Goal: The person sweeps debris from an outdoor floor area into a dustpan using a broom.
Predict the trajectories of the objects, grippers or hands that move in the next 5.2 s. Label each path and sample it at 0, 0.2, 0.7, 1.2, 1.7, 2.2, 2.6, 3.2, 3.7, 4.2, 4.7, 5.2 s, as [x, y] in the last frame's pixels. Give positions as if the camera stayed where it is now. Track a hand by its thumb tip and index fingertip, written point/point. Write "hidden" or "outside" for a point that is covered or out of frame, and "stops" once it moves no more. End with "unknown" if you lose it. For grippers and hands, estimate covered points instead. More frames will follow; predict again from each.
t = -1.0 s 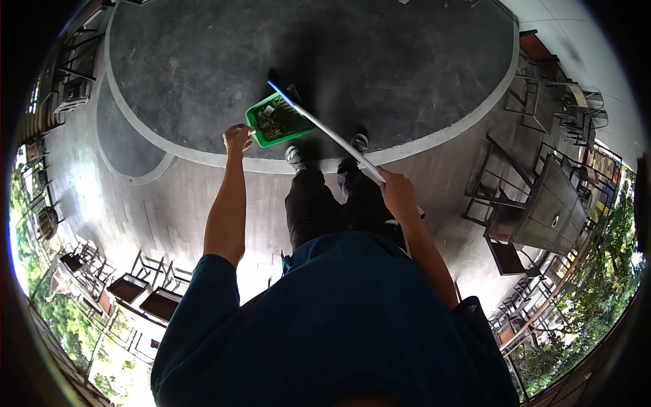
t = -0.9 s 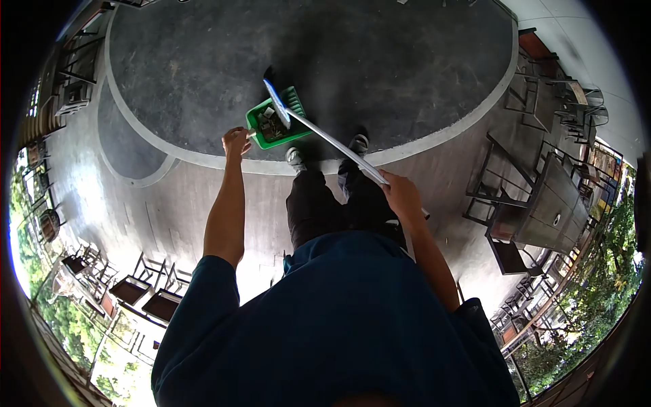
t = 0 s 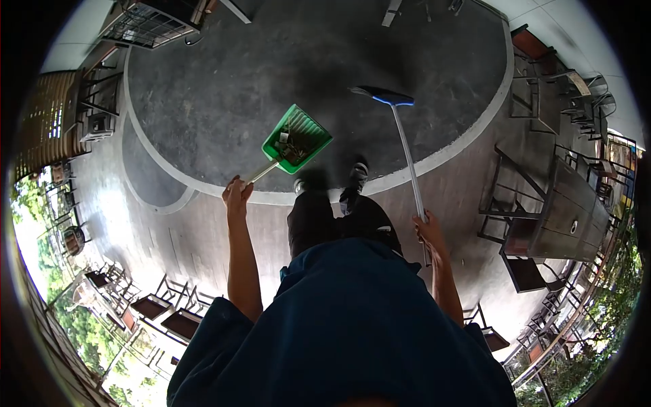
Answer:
green long-handled dustpan: [295, 140] [312, 129] [337, 106] [354, 101] [373, 97] [396, 85] [419, 94] [422, 119] [408, 124] [414, 126] [426, 124] [414, 120]
blue broom with gray handle: [407, 153] [425, 153] [437, 153] [470, 143] [486, 104] [484, 60] [480, 54] [488, 140] [493, 126] [487, 144] [531, 127] [521, 108]
left hand: [240, 180]/[239, 175] [250, 170]/[249, 165] [269, 137]/[268, 132] [289, 123]/[285, 119] [311, 126]/[307, 125] [348, 124]/[337, 124] [387, 149]/[375, 148] [376, 165]/[368, 164] [365, 173]/[354, 169] [375, 176]/[363, 172] [387, 167]/[377, 164] [387, 141]/[376, 138]
right hand: [414, 216]/[416, 214] [426, 208]/[427, 211] [427, 212]/[425, 218] [459, 198]/[458, 203] [490, 149]/[489, 152] [495, 88]/[493, 94] [491, 78]/[488, 76] [503, 189]/[500, 182] [505, 174]/[503, 166] [502, 193]/[500, 186] [554, 170]/[554, 167] [537, 136]/[537, 136]

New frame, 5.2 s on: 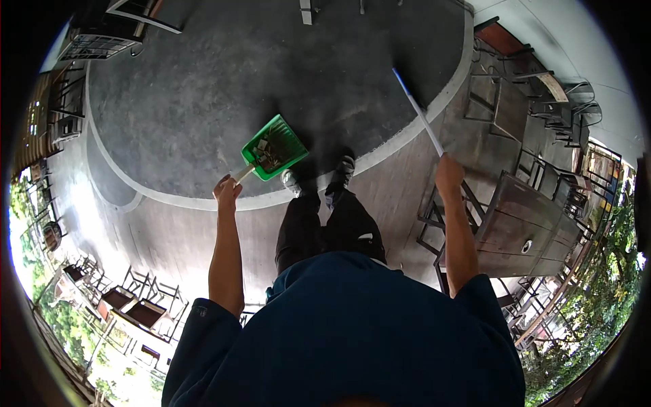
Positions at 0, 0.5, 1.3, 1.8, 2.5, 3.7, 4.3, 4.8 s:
green long-handled dustpan: [273, 149] [263, 150] [251, 155] [242, 157] [237, 161] [250, 161] [330, 98] [386, 56]
blue broom with gray handle: [424, 122] [337, 141] [316, 130] [295, 157] [305, 155] [341, 156] [459, 126] [487, 82]
left hand: [233, 178]/[229, 172] [235, 169]/[234, 167] [232, 168]/[231, 165] [224, 172]/[221, 169] [213, 181]/[211, 176] [205, 197]/[205, 190] [254, 149]/[255, 151] [305, 87]/[301, 86]
right hand: [444, 160]/[445, 159] [381, 193]/[383, 180] [370, 180]/[371, 165] [341, 208]/[343, 195] [350, 211]/[353, 196] [369, 231]/[374, 221] [455, 177]/[454, 173] [490, 127]/[486, 126]

